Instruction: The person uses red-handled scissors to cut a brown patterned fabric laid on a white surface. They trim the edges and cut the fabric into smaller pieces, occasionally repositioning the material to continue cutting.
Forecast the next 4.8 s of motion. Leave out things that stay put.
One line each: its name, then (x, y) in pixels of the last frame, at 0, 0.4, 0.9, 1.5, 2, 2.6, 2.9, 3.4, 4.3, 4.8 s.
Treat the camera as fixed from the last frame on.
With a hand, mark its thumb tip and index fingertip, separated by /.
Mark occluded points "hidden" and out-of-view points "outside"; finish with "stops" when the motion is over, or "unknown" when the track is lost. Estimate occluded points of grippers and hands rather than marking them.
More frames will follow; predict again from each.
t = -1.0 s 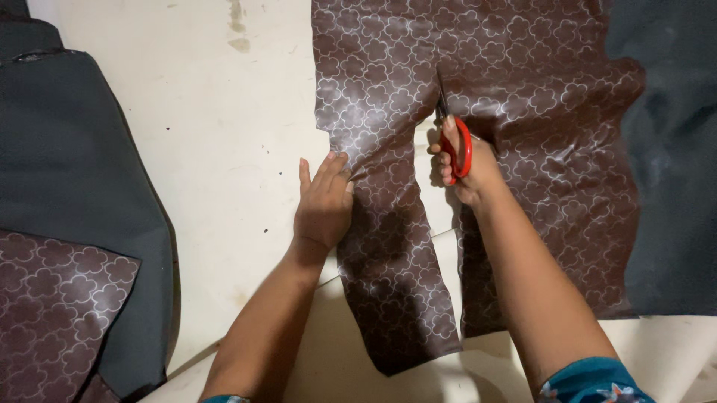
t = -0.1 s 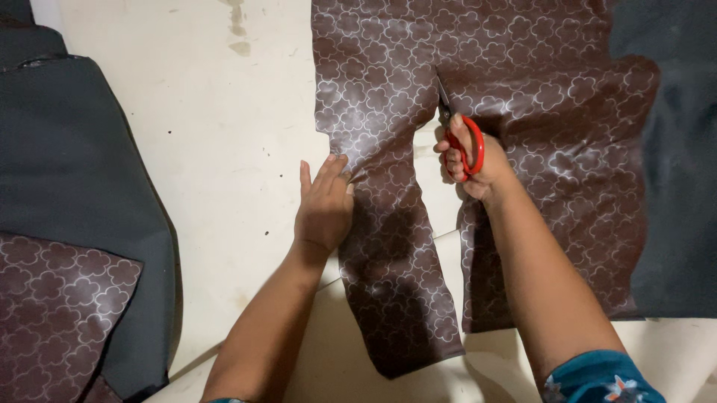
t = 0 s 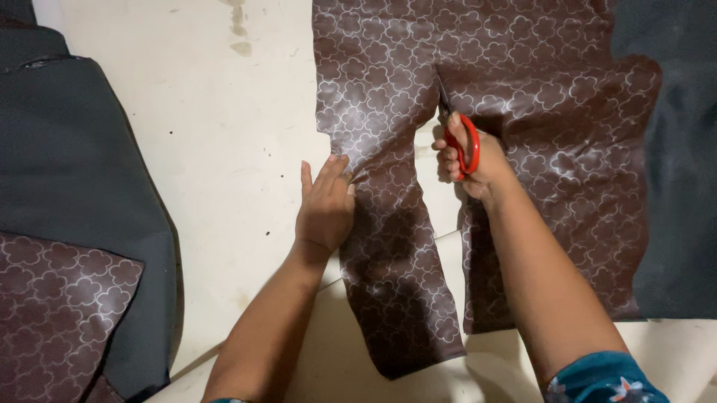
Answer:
red-handled scissors: (455, 127) (453, 124) (514, 288) (564, 339) (591, 350) outside outside (524, 317) (492, 300) (488, 300)
large brown patterned fabric with gray backing: (524, 67) (531, 64) (568, 43) (604, 73) (638, 108) (571, 149) (550, 157) (563, 172) (530, 164) (529, 165)
left hand: (351, 183)/(350, 172) (356, 180)/(355, 169) (374, 176)/(365, 140) (445, 316)/(422, 291) (425, 365)/(427, 333) outside outside (457, 267)/(436, 210) (425, 258)/(408, 211) (424, 255)/(407, 212)
right hand: (452, 109)/(444, 142) (437, 103)/(432, 136) (506, 288)/(530, 270) (552, 311)/(554, 326) (565, 328)/(576, 338) outside outside (508, 322)/(535, 314) (483, 295)/(481, 319) (479, 300)/(480, 318)

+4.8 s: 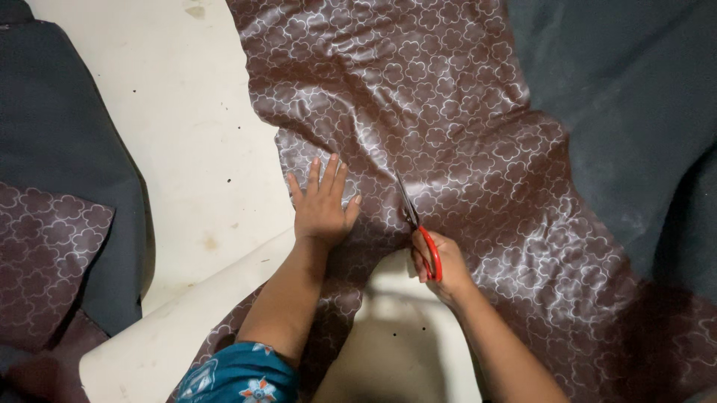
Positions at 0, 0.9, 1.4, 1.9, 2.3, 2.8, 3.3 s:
red-handled scissors: (419, 229) (418, 214) (423, 210) (407, 199) (407, 190) (414, 184) (401, 196)
right hand: (411, 231)/(413, 246) (418, 207)/(410, 228) (421, 207)/(413, 229) (399, 191)/(397, 210) (404, 183)/(401, 206) (415, 177)/(405, 203) (393, 183)/(383, 203)

